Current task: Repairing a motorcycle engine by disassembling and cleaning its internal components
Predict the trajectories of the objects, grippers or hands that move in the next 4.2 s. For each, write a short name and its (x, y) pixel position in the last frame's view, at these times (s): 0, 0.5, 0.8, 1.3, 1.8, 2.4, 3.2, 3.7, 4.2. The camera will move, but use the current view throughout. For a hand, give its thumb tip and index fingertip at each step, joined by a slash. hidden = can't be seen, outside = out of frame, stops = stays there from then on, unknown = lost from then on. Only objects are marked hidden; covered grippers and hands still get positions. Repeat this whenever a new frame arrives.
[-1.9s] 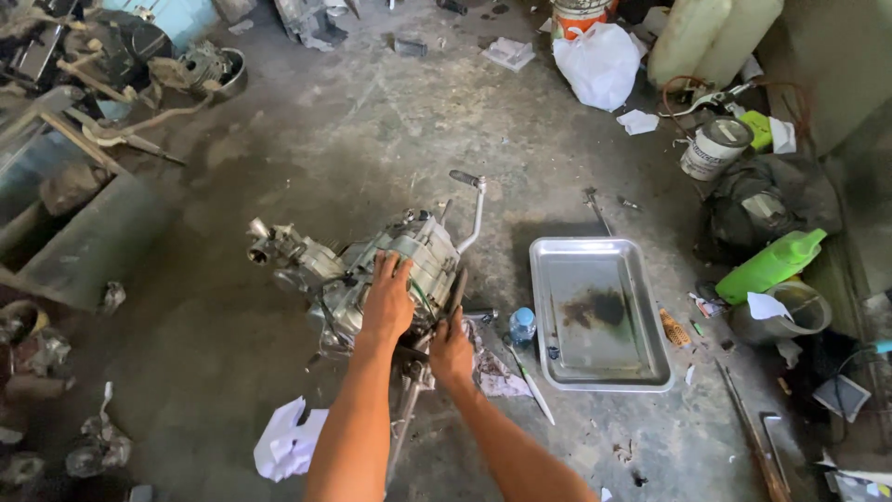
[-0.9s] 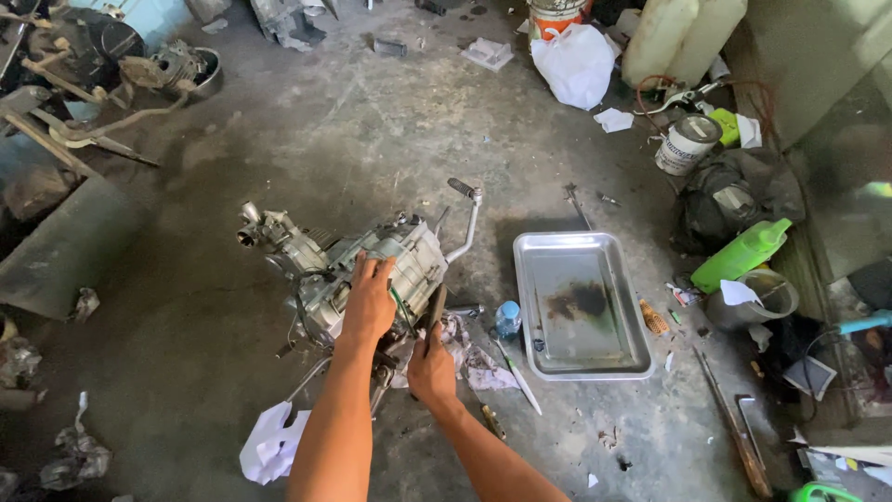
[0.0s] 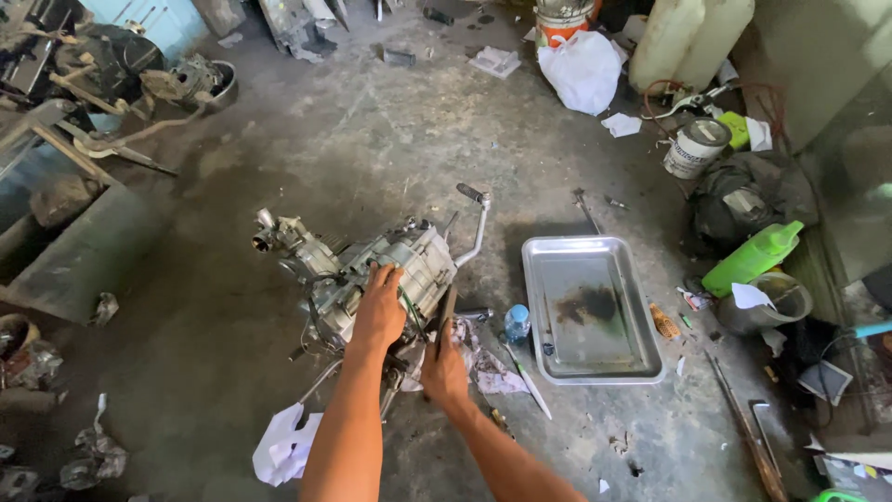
flat rusty metal file: (443, 332) (443, 343) (449, 345) (444, 333) (442, 348) (446, 323) stops
right hand: (429, 347)/(446, 322) (440, 355)/(449, 334) (445, 365)/(457, 334) (432, 346)/(448, 325) (429, 375)/(447, 342) (432, 337)/(453, 312) (421, 348)/(454, 312) (426, 346)/(457, 305) (426, 347)/(458, 306)

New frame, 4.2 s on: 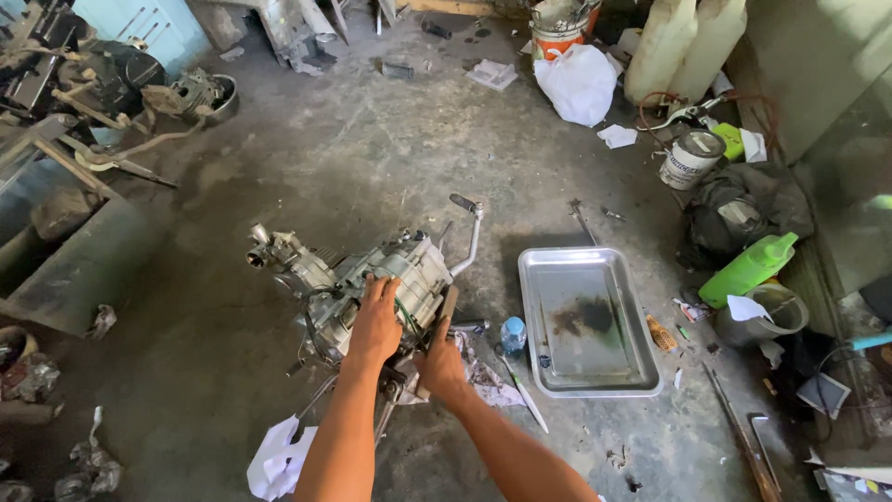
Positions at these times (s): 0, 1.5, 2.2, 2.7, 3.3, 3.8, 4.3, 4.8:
flat rusty metal file: (439, 330) (424, 352) (429, 347) (432, 338) (428, 344) (425, 355) (432, 345) (432, 348)
right hand: (420, 360)/(452, 319) (403, 381)/(436, 344) (408, 366)/(443, 337) (415, 355)/(442, 327) (409, 358)/(436, 335) (408, 377)/(439, 347) (413, 375)/(446, 334) (417, 381)/(446, 339)

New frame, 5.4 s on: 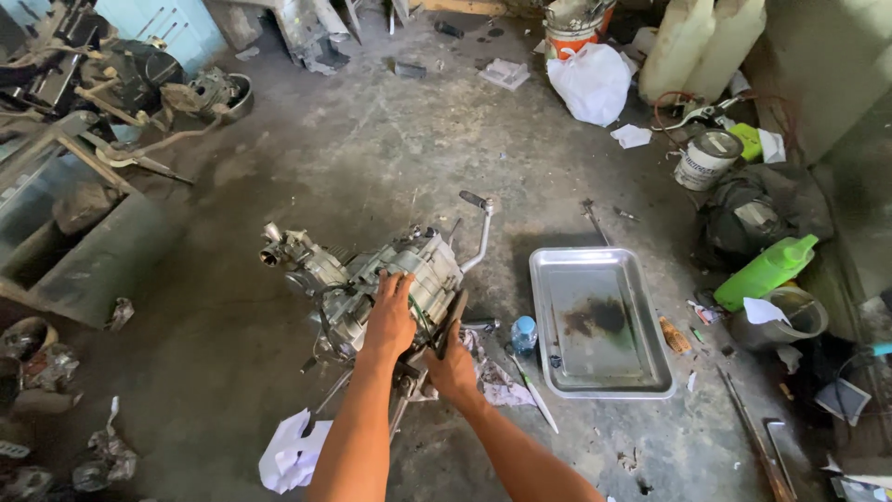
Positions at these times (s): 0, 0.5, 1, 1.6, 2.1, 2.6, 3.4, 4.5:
flat rusty metal file: (447, 332) (446, 359) (447, 338) (449, 370) (497, 396) (511, 391) stops
small dirty rag: (474, 349) (474, 349) (474, 349) (474, 349) (474, 349) (478, 362) (465, 311) (452, 312)
left hand: (404, 314)/(412, 278) (399, 318)/(410, 278) (402, 318)/(412, 279) (403, 317)/(411, 278) (398, 320)/(409, 275) (440, 296)/(437, 279) (424, 296)/(402, 259) (424, 297)/(405, 263)
right hand: (424, 355)/(456, 324) (429, 393)/(454, 345) (431, 362)/(461, 324) (437, 407)/(457, 354) (491, 422)/(499, 383) (469, 362)/(471, 337) (456, 314)/(464, 304) (450, 315)/(445, 309)

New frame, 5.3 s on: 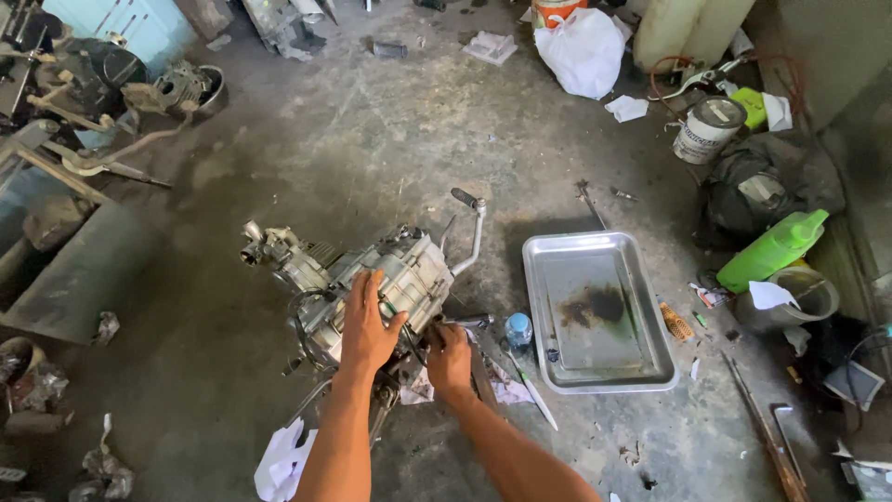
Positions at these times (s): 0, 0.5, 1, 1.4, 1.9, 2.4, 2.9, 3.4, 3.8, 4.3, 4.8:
small dirty rag: (435, 336) (443, 317) (449, 306) (436, 342) (452, 315) (447, 310) (446, 308) (445, 319) (442, 327) stops
right hand: (431, 332)/(431, 328) (439, 311)/(443, 307) (443, 302)/(451, 307) (436, 339)/(433, 333) (447, 311)/(449, 305) (450, 301)/(453, 308) (443, 302)/(448, 299) (439, 320)/(444, 313) (437, 320)/(442, 319) (434, 323)/(440, 317) (441, 321)/(444, 316)

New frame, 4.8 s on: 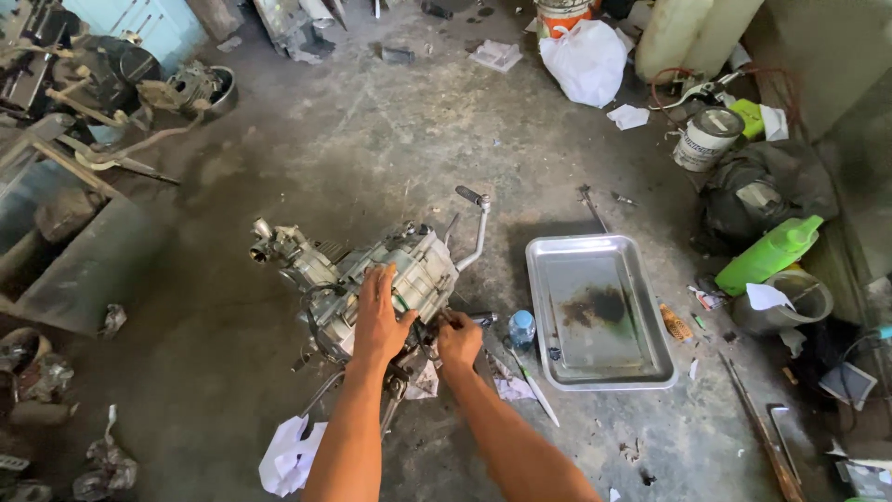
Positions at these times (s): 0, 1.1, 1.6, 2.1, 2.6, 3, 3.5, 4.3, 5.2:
small dirty rag: (445, 325) (436, 338) (440, 325) (447, 342) (466, 403) (457, 416) stops
small plastic bottle with blue top: (521, 329) (521, 329) (521, 329) (521, 329) (521, 329) (521, 329) (501, 306) (466, 291) (479, 295)
left hand: (416, 310)/(392, 267) (416, 318)/(393, 266) (414, 317)/(393, 266) (411, 318)/(389, 268) (407, 321)/(392, 279) (402, 328)/(391, 287) (392, 330)/(383, 288) stops
right hand: (443, 319)/(446, 315) (432, 333)/(439, 326) (444, 317)/(447, 309) (443, 344)/(442, 331) (466, 398)/(467, 381) (506, 340)/(542, 306) (492, 327)/(512, 296) (475, 288)/(476, 289) (480, 304)/(489, 288)

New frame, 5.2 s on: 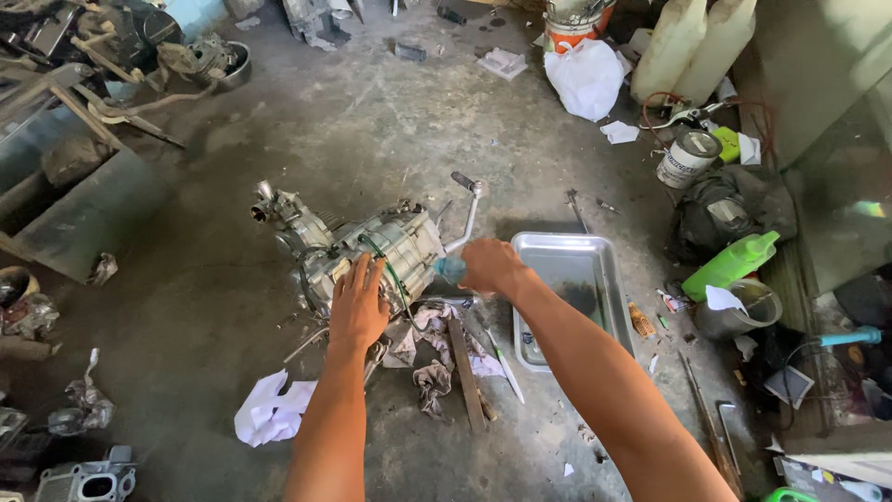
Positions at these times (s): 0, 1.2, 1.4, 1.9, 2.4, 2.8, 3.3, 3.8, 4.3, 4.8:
small plastic bottle with blue top: (466, 272) (448, 250) (458, 248) (471, 248) (486, 250) (483, 261) (475, 281) (483, 284) (490, 283) (474, 271)
right hand: (466, 281)/(475, 269) (446, 258)/(455, 250) (452, 261)/(463, 246) (467, 261)/(479, 244) (474, 267)/(490, 248) (471, 276)/(487, 259) (455, 292)/(483, 286) (473, 290)/(496, 282) (480, 288)/(500, 285) (470, 282)/(451, 269)

